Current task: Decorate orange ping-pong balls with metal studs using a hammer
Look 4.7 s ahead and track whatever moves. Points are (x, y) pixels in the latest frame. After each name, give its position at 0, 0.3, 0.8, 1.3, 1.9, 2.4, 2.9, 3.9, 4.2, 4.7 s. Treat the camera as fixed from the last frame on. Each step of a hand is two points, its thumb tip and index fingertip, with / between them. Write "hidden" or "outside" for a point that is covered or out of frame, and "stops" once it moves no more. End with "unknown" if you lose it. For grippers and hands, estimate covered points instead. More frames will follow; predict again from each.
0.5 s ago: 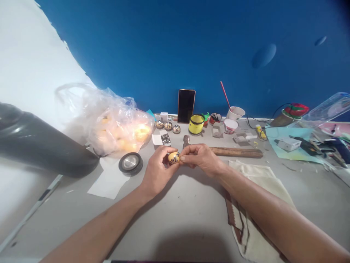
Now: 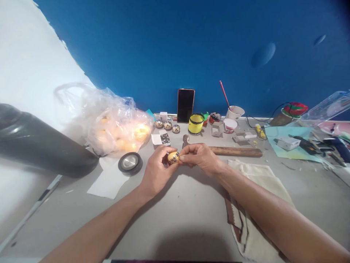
studded orange ping-pong ball: (173, 158) (173, 158) (172, 158) (175, 156) (172, 154) (170, 150) (169, 153) (169, 153) (167, 157) (169, 153)
claw hammer with wooden handle: (221, 151) (221, 151) (221, 151) (221, 151) (221, 151) (227, 151) (212, 146) (208, 147) (203, 154) (208, 148)
left hand: (180, 160)/(176, 156) (179, 160)/(176, 157) (178, 161)/(174, 157) (181, 161)/(177, 153) (178, 159)/(176, 148) (174, 150)/(175, 146) (175, 158)/(174, 149) (173, 159)/(176, 148) (174, 161)/(172, 157) (177, 159)/(176, 151)
right hand: (180, 159)/(181, 159) (179, 160)/(181, 161) (179, 160)/(179, 161) (182, 151)/(185, 155) (190, 149)/(191, 144) (196, 151)/(198, 149) (190, 147)/(191, 144) (191, 147)/(193, 143) (186, 154)/(188, 150) (190, 149)/(191, 144)

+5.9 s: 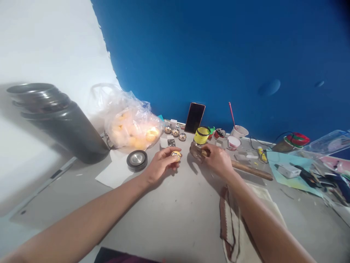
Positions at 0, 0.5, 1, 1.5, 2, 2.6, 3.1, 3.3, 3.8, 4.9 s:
studded orange ping-pong ball: (176, 155) (176, 160) (178, 164) (178, 164) (178, 164) (171, 159) (171, 161) (174, 165) (177, 156) (178, 160)
claw hammer with wooden handle: (231, 163) (228, 164) (223, 161) stops
small metal stud: hidden hidden hidden hidden hidden (179, 153) (181, 160) (180, 160) (189, 155) (184, 161)
left hand: (180, 157)/(180, 152) (181, 160)/(182, 158) (185, 167)/(184, 164) (186, 167)/(181, 167) (186, 168)/(182, 166) (178, 153)/(177, 155) (184, 159)/(178, 163) (182, 157)/(180, 162) (184, 161)/(182, 152) (186, 166)/(183, 157)
right hand: (203, 155)/(201, 151) (201, 159)/(199, 156) (188, 147)/(187, 150) (172, 143)/(172, 142) (172, 142)/(172, 142) (184, 154)/(182, 156) (183, 163)/(180, 163) (182, 160)/(182, 163) (190, 155)/(190, 156) (184, 163)/(185, 162)

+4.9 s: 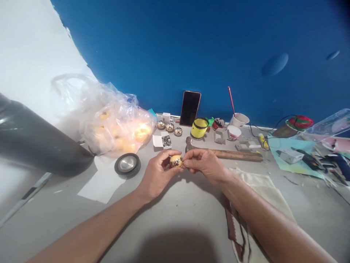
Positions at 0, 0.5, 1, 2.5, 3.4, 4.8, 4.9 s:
claw hammer with wooden handle: (223, 154) (223, 154) (223, 154) (229, 155) (211, 156) (216, 154) (220, 153)
left hand: (184, 167)/(180, 156) (183, 166)/(178, 161) (181, 166)/(176, 158) (177, 159)/(180, 151) (177, 164)/(180, 157) (180, 165)/(180, 158) (180, 162)/(178, 156)
right hand: (182, 164)/(183, 163) (182, 165)/(183, 164) (179, 165)/(181, 165) (200, 153)/(199, 151) (189, 157)/(191, 152) (192, 152)/(195, 149) (195, 148)/(199, 143)

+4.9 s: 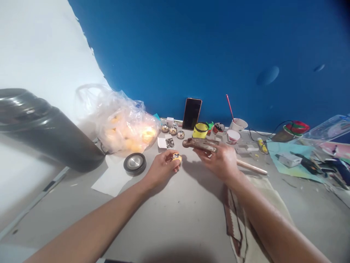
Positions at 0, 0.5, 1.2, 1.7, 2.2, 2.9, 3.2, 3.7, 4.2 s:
studded orange ping-pong ball: (176, 158) (171, 154) (174, 160) (172, 160) (172, 160) (172, 161) (170, 161) (172, 163) (173, 164)
claw hammer with wooden handle: (217, 152) (228, 157) (227, 161) stops
small metal stud: hidden hidden hidden hidden hidden hidden (175, 150) (179, 160) (184, 160)
left hand: (182, 161)/(180, 156) (173, 152)/(174, 149) (182, 157)/(179, 163) (181, 159)/(178, 165) (182, 160)/(178, 165) (180, 155)/(178, 161) (177, 152)/(174, 159) (181, 163)/(181, 169) (182, 163)/(183, 166)
right hand: (195, 149)/(199, 145) (198, 154)/(196, 150) (177, 143)/(176, 144) (171, 141)/(169, 141) (171, 142)/(169, 141) (172, 142)/(171, 147) (178, 151)/(178, 156) (184, 162)/(182, 164) (186, 161)/(187, 165)

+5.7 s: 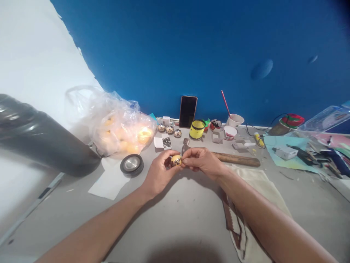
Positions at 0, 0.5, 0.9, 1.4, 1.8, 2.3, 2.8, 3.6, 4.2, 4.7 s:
claw hammer with wooden handle: (221, 157) (221, 157) (221, 157) (221, 157) (221, 157) (221, 157) (227, 161) (210, 156) (209, 156) (207, 158)
left hand: (185, 165)/(179, 158) (185, 166)/(179, 158) (184, 166)/(178, 160) (182, 164)/(175, 159) (185, 167)/(178, 157) (183, 164)/(179, 153) (177, 161)/(175, 153) (177, 163)/(178, 158) stops
right hand: (182, 162)/(183, 162) (182, 163)/(183, 162) (182, 164)/(183, 165) (181, 163)/(181, 164) (184, 156)/(188, 158) (193, 152)/(194, 148) (195, 151)/(196, 150) (187, 155)/(191, 152) stops

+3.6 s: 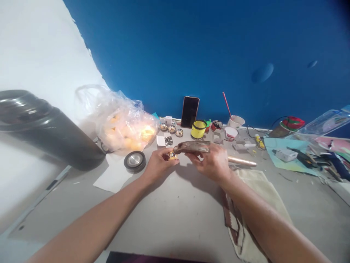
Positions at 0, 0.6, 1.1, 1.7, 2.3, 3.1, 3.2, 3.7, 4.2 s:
studded orange ping-pong ball: (172, 156) (172, 156) (172, 157) (172, 156) (170, 156) (172, 153) (171, 155) (168, 151) (164, 153)
claw hammer with wooden handle: (210, 152) (209, 151) (207, 154) (207, 154) (207, 153) (209, 151) (209, 153) (214, 147) (222, 156)
left hand: (178, 160)/(179, 156) (178, 161)/(179, 156) (178, 162)/(179, 158) (179, 162)/(179, 155) (180, 161)/(177, 155) (179, 158)/(177, 152) (179, 158)/(177, 152) (174, 155)/(171, 149) (171, 153)/(169, 154)
right hand: (188, 153)/(192, 150) (189, 153)/(192, 149) (188, 154)/(190, 150) (189, 153)/(191, 149) (189, 153)/(192, 151) (190, 152)/(194, 151) (190, 152)/(194, 152) (192, 146)/(199, 146) (195, 155)/(192, 151)

